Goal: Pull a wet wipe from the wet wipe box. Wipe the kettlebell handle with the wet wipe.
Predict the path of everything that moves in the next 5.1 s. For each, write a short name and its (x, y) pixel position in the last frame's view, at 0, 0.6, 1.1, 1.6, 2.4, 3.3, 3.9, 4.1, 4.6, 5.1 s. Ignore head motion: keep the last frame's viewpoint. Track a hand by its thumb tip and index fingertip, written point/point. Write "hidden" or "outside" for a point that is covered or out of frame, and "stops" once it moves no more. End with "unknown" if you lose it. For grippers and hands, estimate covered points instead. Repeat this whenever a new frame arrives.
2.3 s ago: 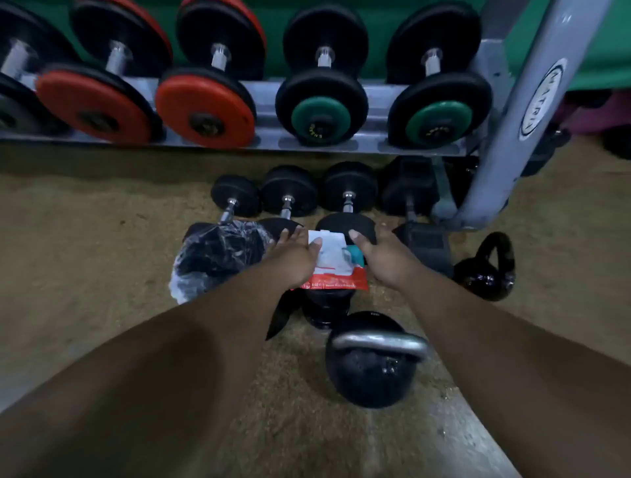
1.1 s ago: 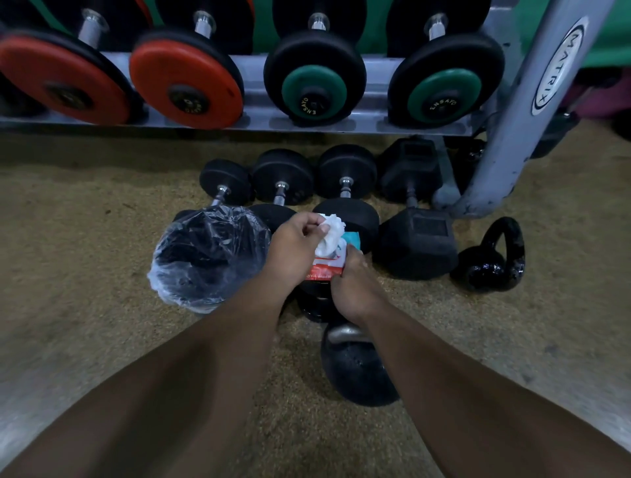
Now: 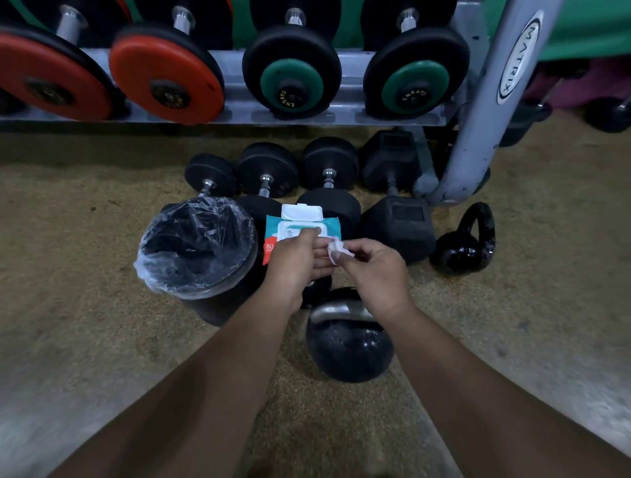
white wet wipe: (338, 250) (438, 302) (411, 329) (411, 321) (412, 320) (410, 328) (415, 319) (411, 328) (414, 319) (411, 327)
left hand: (316, 233)/(334, 242) (340, 362)/(343, 343) (361, 369)/(367, 327) (353, 377)/(362, 328) (346, 371)/(362, 324) (342, 374)/(361, 326) (343, 376)/(361, 327) (344, 374)/(361, 326) (347, 377)/(354, 327) (346, 379)/(354, 328)
right hand: (332, 249)/(336, 245) (436, 304)/(441, 298) (414, 331)/(414, 325) (420, 326)/(419, 315) (421, 324)/(419, 314) (416, 330)/(415, 322) (421, 323)/(421, 314) (417, 331)/(418, 324) (421, 324)/(421, 315) (418, 331)/(416, 321)

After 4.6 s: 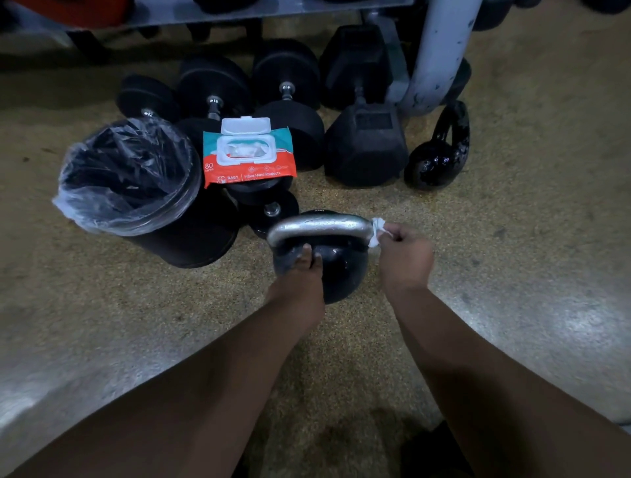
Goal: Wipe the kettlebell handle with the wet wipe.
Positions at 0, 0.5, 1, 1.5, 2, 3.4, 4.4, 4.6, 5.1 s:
left hand: (311, 295)/(316, 247) (310, 298)/(316, 247) (306, 299)/(316, 246) (306, 298)/(315, 246) (305, 299)/(315, 245) (304, 299)/(314, 245) (305, 304)/(314, 247) stops
right hand: (384, 234)/(385, 225) (382, 243)/(381, 233) (385, 236)/(382, 227) (383, 237)/(380, 227) (380, 240)/(380, 234) (384, 235)/(380, 228) (382, 238)/(379, 232) (380, 222)/(376, 214) (379, 227)/(374, 222)

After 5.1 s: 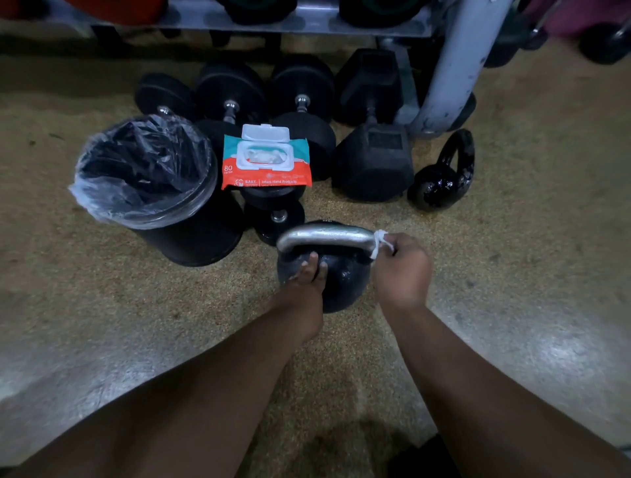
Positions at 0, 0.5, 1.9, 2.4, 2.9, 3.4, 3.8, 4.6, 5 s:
white wet wipe: (380, 242) (368, 239) (371, 237) (357, 232) (367, 226) (356, 236) (350, 235) (343, 236) (344, 227)
right hand: (388, 242)/(383, 236) (379, 243)/(373, 233) (378, 240)/(374, 230) (366, 240)/(363, 228) (375, 232)/(372, 222) (367, 244)/(363, 230) (360, 246)/(353, 234) (357, 248)/(346, 238) (360, 240)/(345, 228)

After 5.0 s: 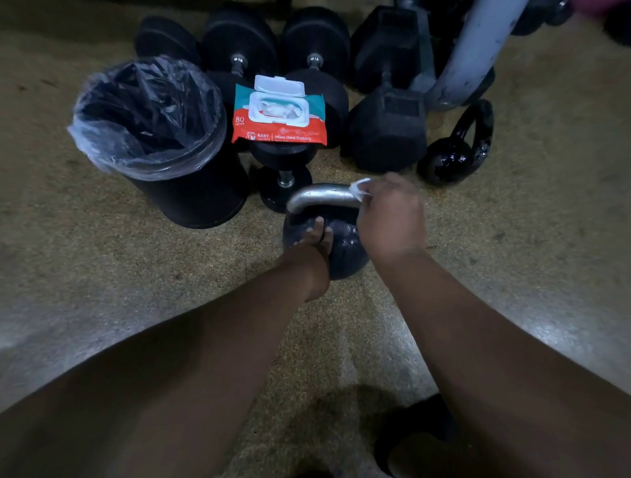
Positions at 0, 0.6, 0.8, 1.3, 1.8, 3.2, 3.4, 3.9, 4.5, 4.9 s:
right hand: (376, 202)/(361, 189) (380, 208)/(370, 198) (370, 196)/(359, 185) (386, 202)/(375, 188) (367, 205)/(357, 195) (359, 180)/(361, 179) (361, 180)/(363, 182) (370, 188)/(368, 185) (367, 183)/(363, 177) (369, 188)/(363, 181)

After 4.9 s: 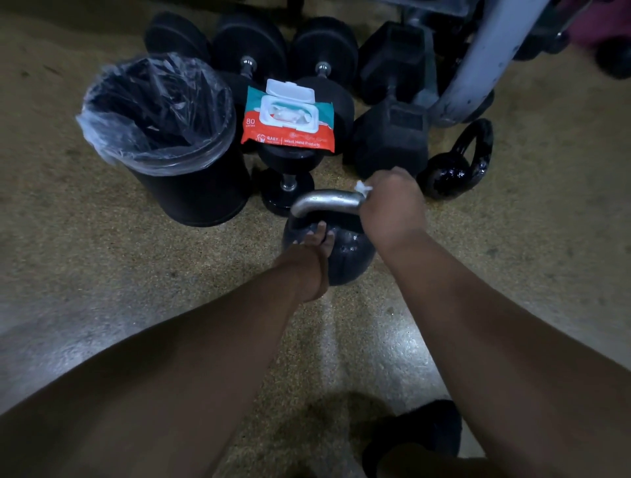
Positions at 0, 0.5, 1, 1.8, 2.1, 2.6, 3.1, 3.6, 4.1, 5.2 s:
white wet wipe: (363, 188) (355, 197) (350, 188) (352, 186) (347, 192) (359, 188) (352, 199) (347, 190) (361, 192) (356, 191)
right hand: (375, 197)/(369, 190) (368, 201)/(364, 195) (362, 192)/(359, 188) (367, 195)/(361, 190) (362, 198)/(357, 193) (374, 199)/(367, 192) (368, 208)/(359, 203) (363, 199)/(355, 195) (375, 201)/(367, 195) (371, 200)/(362, 192)

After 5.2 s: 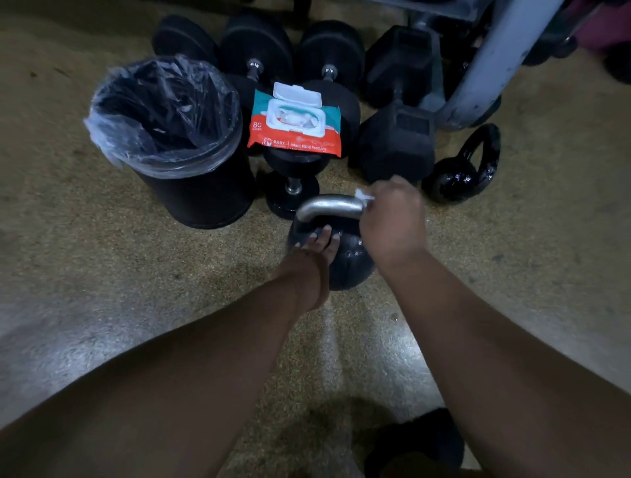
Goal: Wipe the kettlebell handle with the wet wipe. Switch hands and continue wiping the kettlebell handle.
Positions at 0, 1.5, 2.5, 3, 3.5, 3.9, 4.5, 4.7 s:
white wet wipe: (363, 196) (357, 201) (344, 189) (352, 195) (343, 200) (358, 176) (358, 167) (365, 163)
left hand: (313, 285)/(333, 230) (314, 279)/(334, 228) (316, 284)/(334, 229) (316, 283)/(333, 229) (315, 283)/(334, 231) (325, 204)/(328, 220) (330, 166)/(338, 167) (336, 172)/(340, 171)
right hand: (378, 205)/(368, 197) (372, 213)/(363, 203) (361, 203)/(352, 195) (368, 205)/(359, 195) (358, 213)/(348, 198) (363, 173)/(356, 167) (379, 170)/(376, 161) (389, 155)/(390, 144)

